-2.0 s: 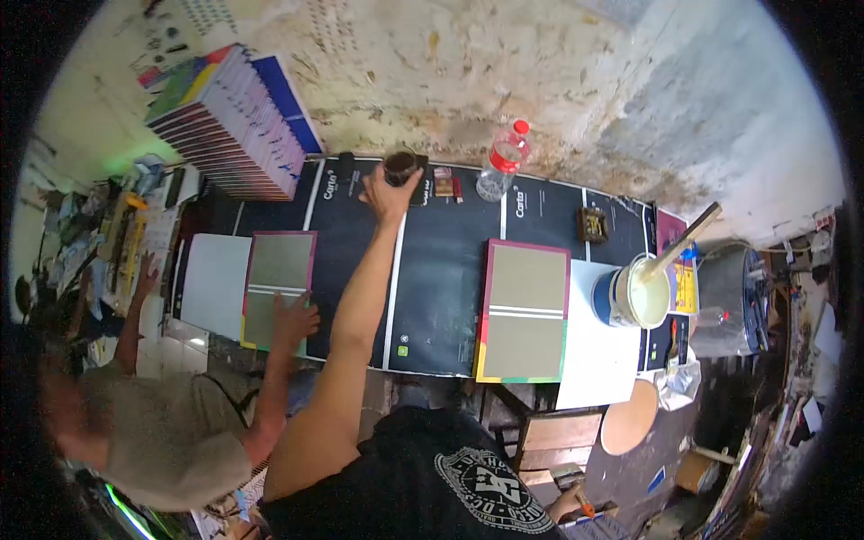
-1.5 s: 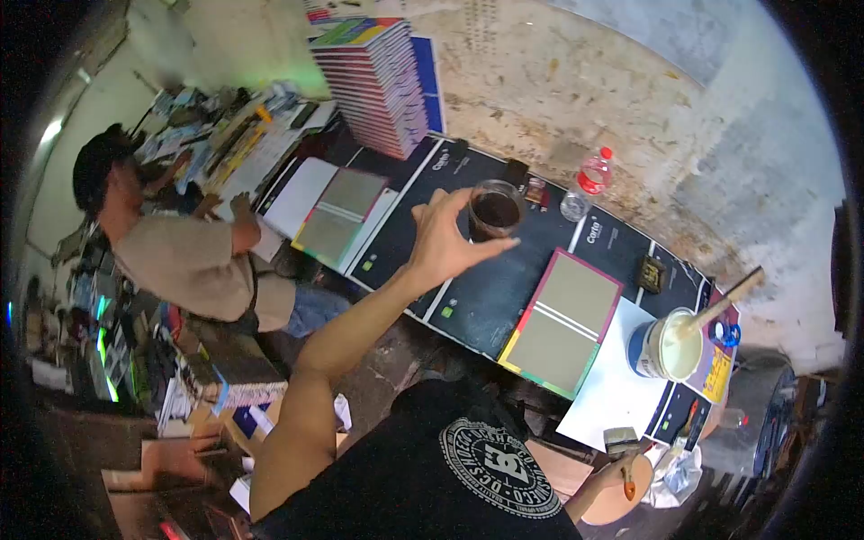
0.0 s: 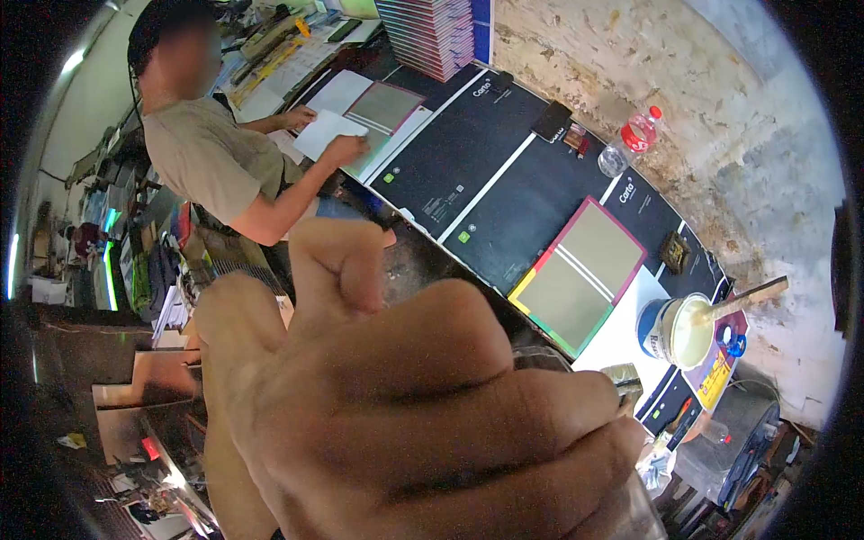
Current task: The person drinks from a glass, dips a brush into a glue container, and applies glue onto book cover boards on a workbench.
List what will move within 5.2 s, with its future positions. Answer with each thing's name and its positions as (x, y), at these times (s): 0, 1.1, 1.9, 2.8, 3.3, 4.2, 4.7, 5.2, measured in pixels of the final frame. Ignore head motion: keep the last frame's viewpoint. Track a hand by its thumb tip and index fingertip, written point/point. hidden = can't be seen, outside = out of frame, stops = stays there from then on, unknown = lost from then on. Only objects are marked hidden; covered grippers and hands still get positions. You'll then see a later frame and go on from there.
glass of dark coffee: (594, 466) (583, 96) (531, 82) stops
wide glue brush with orange-tipped handle: (622, 382) (604, 451) (533, 494) (546, 492) (730, 400) (721, 339) (723, 338) (730, 340)
left hand: (584, 450)/(557, 426) (582, 130)/(579, 92) (537, 89)/(531, 78) (528, 99)/(517, 84) (481, 136)/(460, 118) (420, 293)/(413, 284) (675, 220)/(736, 177) unknown
right hand: (625, 406)/(625, 413) (612, 449)/(608, 453) (543, 496)/(538, 502) (554, 495)/(550, 497) (732, 403)/(730, 401) (732, 320)/(727, 335) (735, 307)/(732, 322) (741, 315)/(737, 329)

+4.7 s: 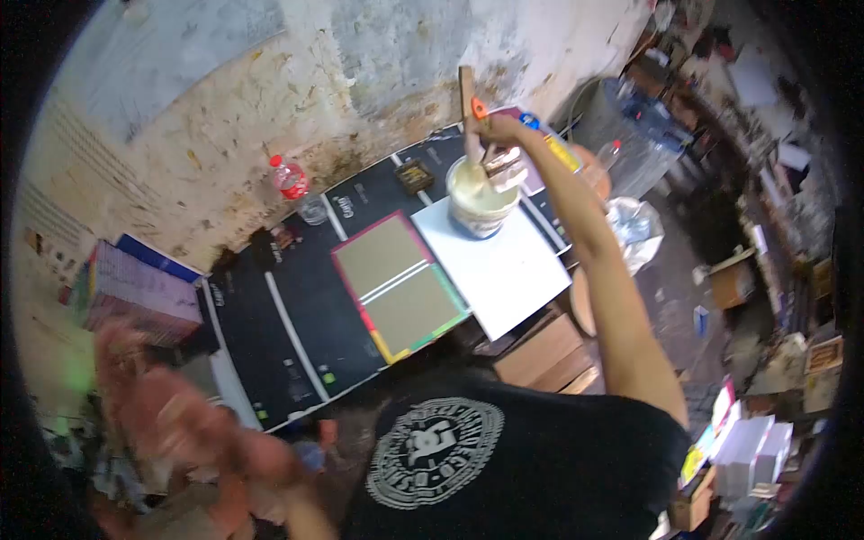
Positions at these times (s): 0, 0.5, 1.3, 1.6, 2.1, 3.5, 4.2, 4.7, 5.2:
wide glue brush with orange-tipped handle: (497, 154) (497, 149) (389, 187) (379, 250) (433, 289) (446, 290) (441, 297) (472, 298) (481, 297)
left hand: (222, 350)/(181, 312) (176, 437)/(117, 428) (312, 290)/(281, 275) (407, 351)/(374, 322) (405, 351)/(372, 323) (395, 363)/(372, 324) stops
right hand: (469, 134)/(486, 139) (476, 131)/(490, 138) (408, 193)/(393, 180) (375, 244)/(382, 240) (422, 287)/(432, 285) (431, 292)/(441, 294) (427, 297)/(436, 303) (458, 294)/(466, 296) (465, 293)/(477, 302)

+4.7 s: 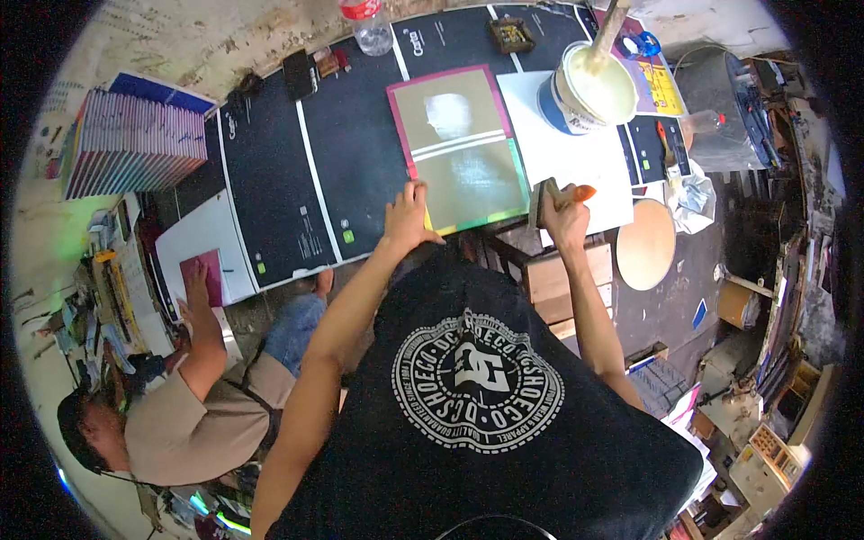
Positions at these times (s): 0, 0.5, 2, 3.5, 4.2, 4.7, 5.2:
wide glue brush with orange-tipped handle: (553, 201) (562, 202) (591, 155) (472, 84) (457, 79) (409, 83) (438, 40)
left hand: (439, 240)/(424, 186) (440, 240)/(427, 186) (450, 226)/(422, 184) stops
right hand: (540, 190)/(547, 196) (547, 192)/(555, 206) (585, 147)/(587, 152) (478, 76)/(478, 72) (462, 83)/(454, 77) (415, 76)/(404, 76) (440, 49)/(434, 42)

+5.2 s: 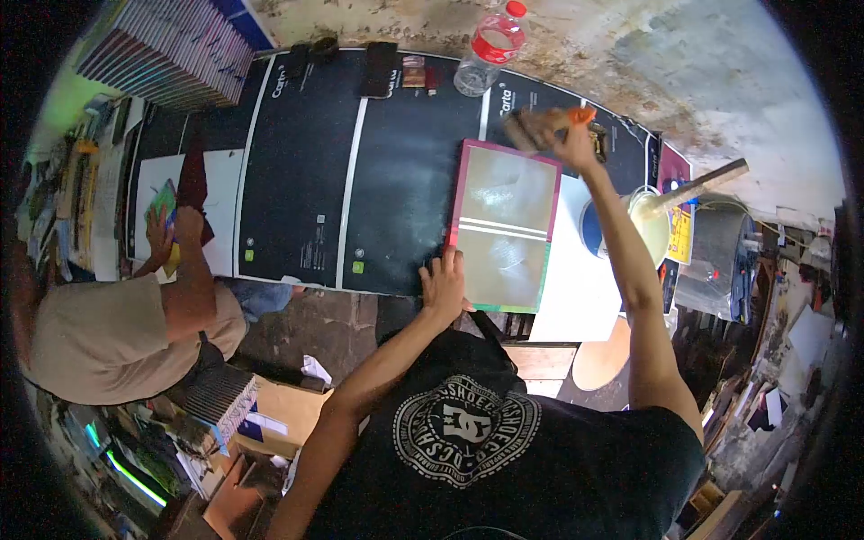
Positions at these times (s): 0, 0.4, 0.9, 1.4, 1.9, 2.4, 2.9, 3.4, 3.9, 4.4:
wide glue brush with orange-tipped handle: (543, 127) (566, 163) (581, 218) (597, 256) (579, 289) (546, 298) (553, 275) (589, 185) (519, 142) (565, 140)
left hand: (469, 307)/(457, 253) (471, 307)/(459, 253) (474, 310)/(461, 255) (473, 310)/(463, 255) (477, 313)/(466, 258) (474, 315)/(468, 261) (473, 314)/(467, 257) (470, 308)/(463, 253) (467, 309)/(460, 252) (463, 244)/(451, 219)
right hand: (541, 136)/(538, 126) (572, 163)/(575, 155) (573, 213)/(575, 215) (582, 249)/(586, 251) (568, 282)/(570, 283) (542, 297)/(546, 298) (560, 271)/(565, 269) (574, 186)/(582, 184) (527, 150)/(526, 141) (548, 151)/(548, 138)

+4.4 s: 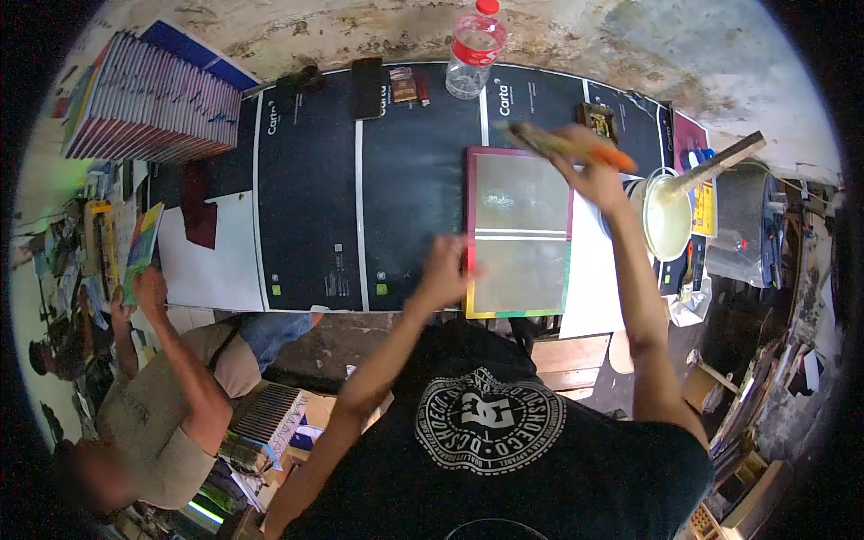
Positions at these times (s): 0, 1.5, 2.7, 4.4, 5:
wide glue brush with orange-tipped handle: (564, 144) (522, 220) (507, 283) hidden hidden
left hand: (478, 260)/(462, 235) (583, 178)/(555, 171) (575, 182)/(549, 177) unknown
right hand: (548, 159)/(546, 145) (506, 240)/(508, 220) (499, 307)/(496, 285) unknown

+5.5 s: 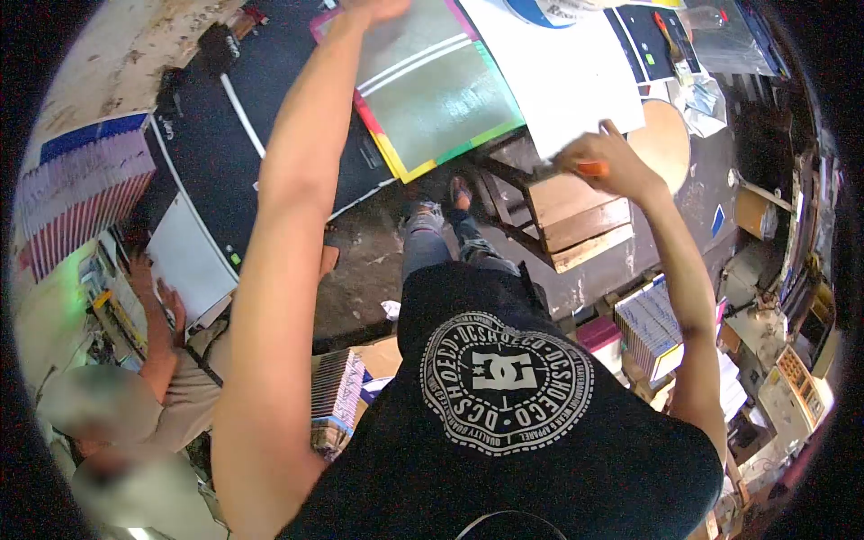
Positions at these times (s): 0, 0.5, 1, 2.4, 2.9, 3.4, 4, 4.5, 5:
wide glue brush with orange-tipped handle: (567, 167) (414, 33) (427, 0) (313, 10) outside (547, 31) (550, 69) (586, 83) outside
grey book cover board with colored edges: (414, 66) (414, 66) (414, 66) (414, 66) (418, 69) (393, 74) (397, 71) (378, 71) (385, 72)
left hand: (430, 3)/outside (411, 147)/(367, 108) (410, 145)/(365, 106) (403, 136)/(361, 100) (358, 82)/(343, 85) (331, 87)/(329, 91) (334, 96)/(335, 102) (349, 111)/(311, 94) (409, 145)/(371, 108)
right hand: (578, 172)/(561, 163) (394, 36)/(417, 35) (409, 15)/(414, 5) (316, 3)/(307, 1) outside (533, 20)/(544, 24) (537, 57)/(548, 62) (574, 72)/(587, 76) outside

